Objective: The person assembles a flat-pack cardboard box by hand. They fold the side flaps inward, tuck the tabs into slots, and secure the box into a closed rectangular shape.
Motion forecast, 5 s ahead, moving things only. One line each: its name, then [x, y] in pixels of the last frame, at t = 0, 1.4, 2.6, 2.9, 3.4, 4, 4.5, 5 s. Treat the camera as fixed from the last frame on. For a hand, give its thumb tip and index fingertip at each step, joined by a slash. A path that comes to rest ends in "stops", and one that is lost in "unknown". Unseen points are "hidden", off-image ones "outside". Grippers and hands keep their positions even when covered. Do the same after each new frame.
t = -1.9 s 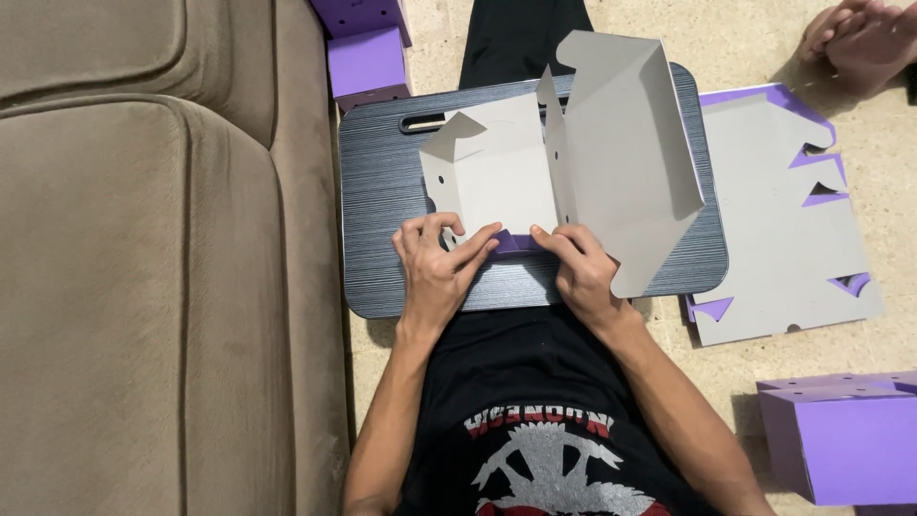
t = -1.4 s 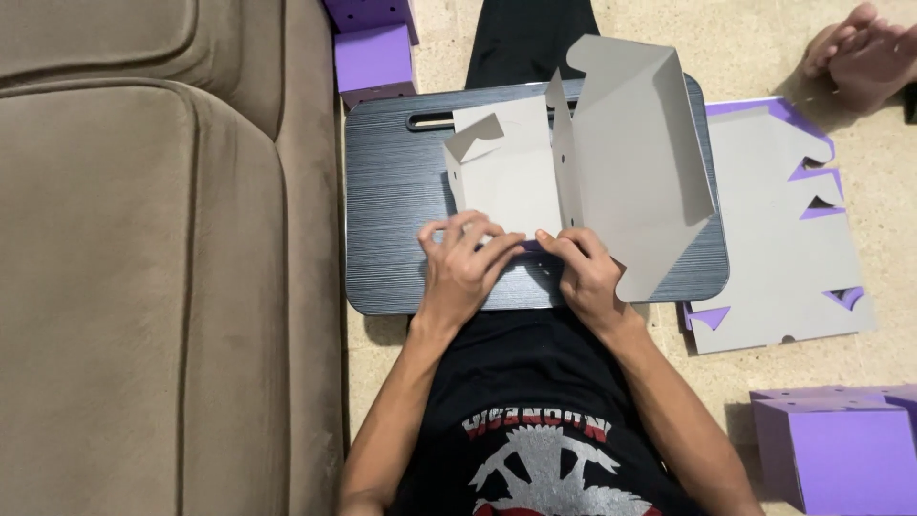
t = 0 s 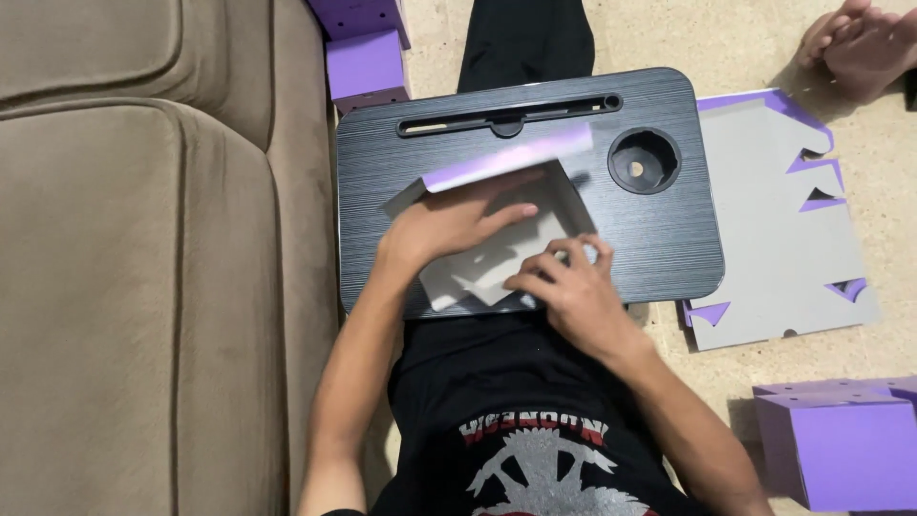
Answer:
purple cardboard box with grey interior: [494, 222] [469, 194] [467, 176] [470, 177] stops
left hand: [539, 205]/[542, 173] [447, 254]/[490, 223] [493, 228]/[491, 232] [494, 231]/[502, 233] [502, 220]/[499, 228] [504, 216]/[509, 223] [505, 222]/[506, 226] [485, 246]/[505, 225]
right hand: [539, 274]/[513, 285] [544, 297]/[543, 245] [606, 242]/[571, 235] [611, 245]/[575, 263] [578, 219]/[582, 197] [554, 218]/[535, 199] [550, 225]/[518, 210] [545, 221]/[530, 215]

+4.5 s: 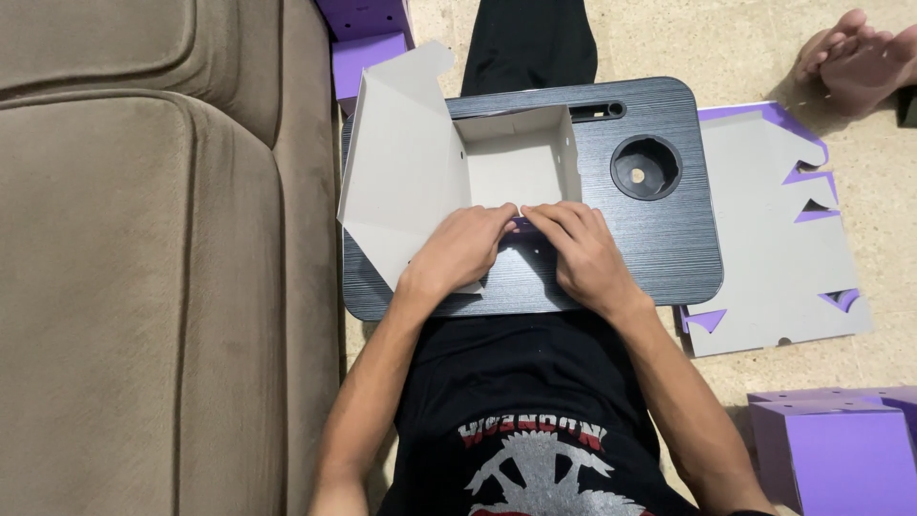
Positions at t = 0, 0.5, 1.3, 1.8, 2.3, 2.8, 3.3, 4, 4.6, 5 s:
purple cardboard box with grey interior: [484, 172] [480, 175] [485, 175] [491, 171] [489, 169] [487, 169] [487, 169] [503, 181] [520, 209] [526, 206]
left hand: [510, 225]/[511, 229] [490, 248]/[510, 228] [491, 282]/[482, 256] [476, 280]/[499, 229] [484, 240]/[474, 202] [490, 225]/[469, 205] [488, 221]/[469, 200] [459, 211]/[460, 183] [462, 200]/[473, 182] [467, 204]/[481, 185]
right hand: [555, 230]/[523, 214] [549, 225]/[535, 219] [556, 215]/[537, 214] [554, 218]/[534, 221] [555, 218]/[547, 212] [554, 214]/[542, 214] [555, 219]/[547, 212] [491, 285]/[479, 287] [583, 209]/[596, 183] [590, 195]/[597, 169]

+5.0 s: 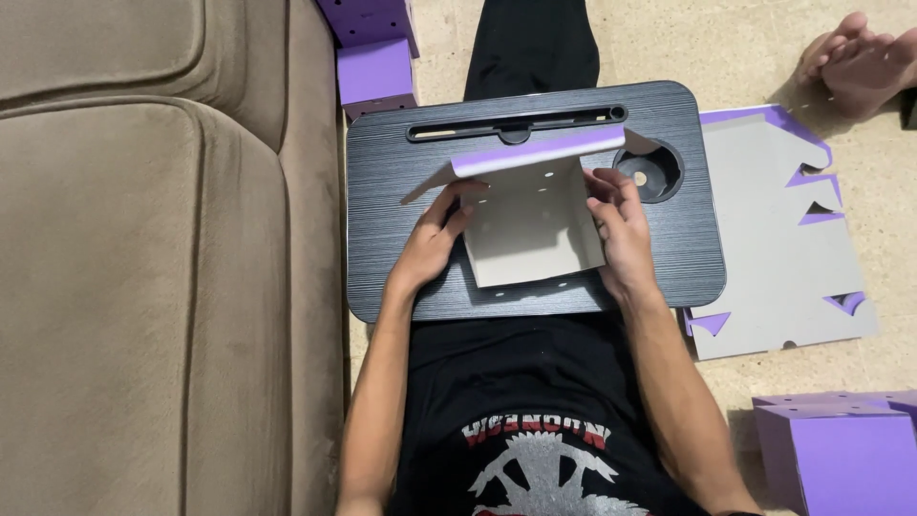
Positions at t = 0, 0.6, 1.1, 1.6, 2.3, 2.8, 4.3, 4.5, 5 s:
purple cardboard box with grey interior: [530, 208] [537, 221] [534, 217] [534, 192] [529, 211] [520, 202] [522, 196] stops
left hand: [471, 207]/[485, 187] [484, 220]/[489, 178] [423, 174]/[429, 186] [448, 187]/[447, 179] [476, 217]/[464, 214] [458, 230]/[453, 201] [486, 259]/[484, 222] [481, 250]/[479, 221] [472, 237]/[475, 217]
right hand: [594, 197]/[600, 172] [612, 188]/[678, 151] [646, 174]/[638, 162] [615, 171]/[627, 139] [582, 209]/[598, 157] [581, 218]/[576, 172] [580, 231]/[579, 201] [575, 229]/[573, 205] [579, 231]/[574, 224]

